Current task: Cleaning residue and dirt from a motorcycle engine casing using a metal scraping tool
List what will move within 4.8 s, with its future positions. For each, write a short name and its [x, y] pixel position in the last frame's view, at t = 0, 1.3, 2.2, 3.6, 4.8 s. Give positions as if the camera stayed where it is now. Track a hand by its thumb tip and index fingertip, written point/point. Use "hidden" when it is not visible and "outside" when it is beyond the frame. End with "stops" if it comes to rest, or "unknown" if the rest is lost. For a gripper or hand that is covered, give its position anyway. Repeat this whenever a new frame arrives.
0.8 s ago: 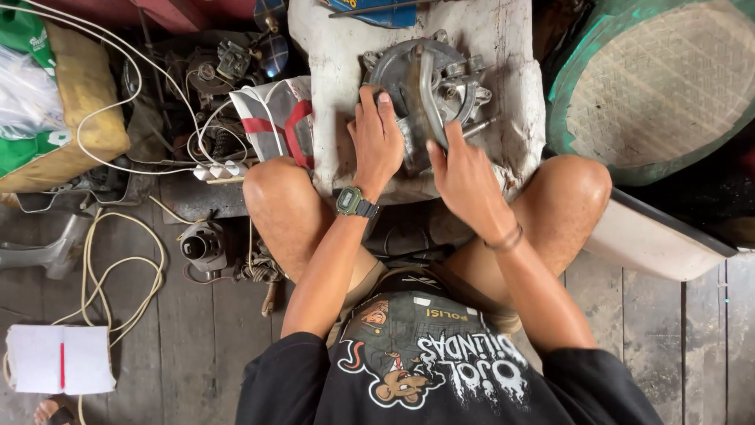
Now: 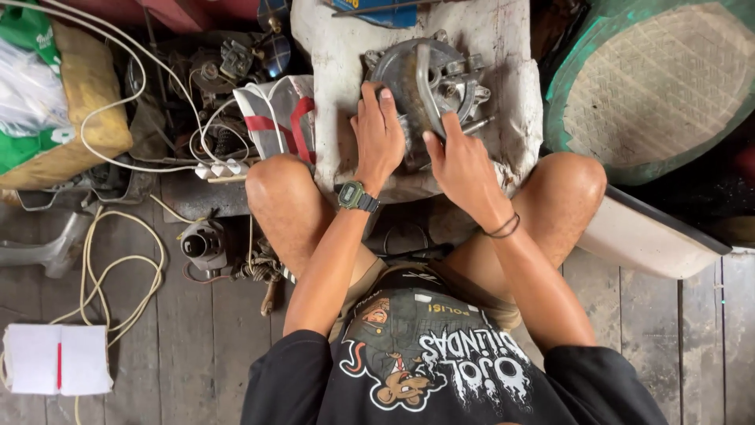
wire brush with curved silver handle: [429, 102] [430, 97] [430, 124] [421, 97] [435, 119]
right hand: [430, 131]/[441, 125] [429, 132]/[439, 124] [433, 164]/[446, 146] [422, 132]/[437, 131] [434, 155]/[448, 151]

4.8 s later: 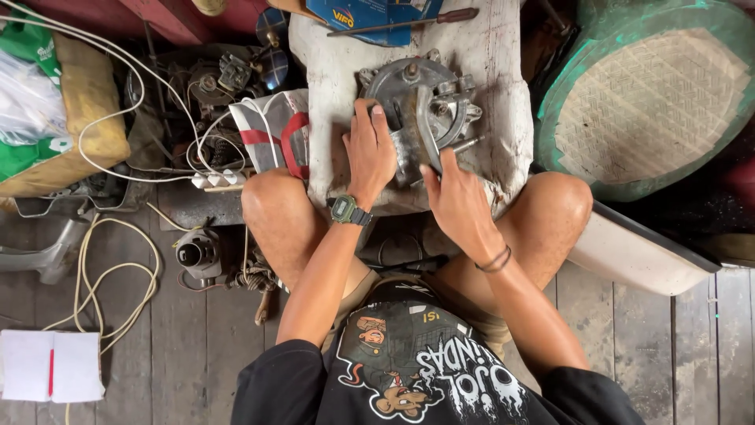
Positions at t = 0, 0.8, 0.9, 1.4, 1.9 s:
left hand: [377, 109]/[364, 96] [372, 112]/[383, 108] [374, 111]/[384, 108] [379, 112]/[364, 102] [378, 114]/[365, 102]
right hand: [426, 170]/[440, 167] [424, 172]/[440, 170] [423, 172]/[439, 169] [423, 162]/[438, 152] [420, 156]/[438, 159]

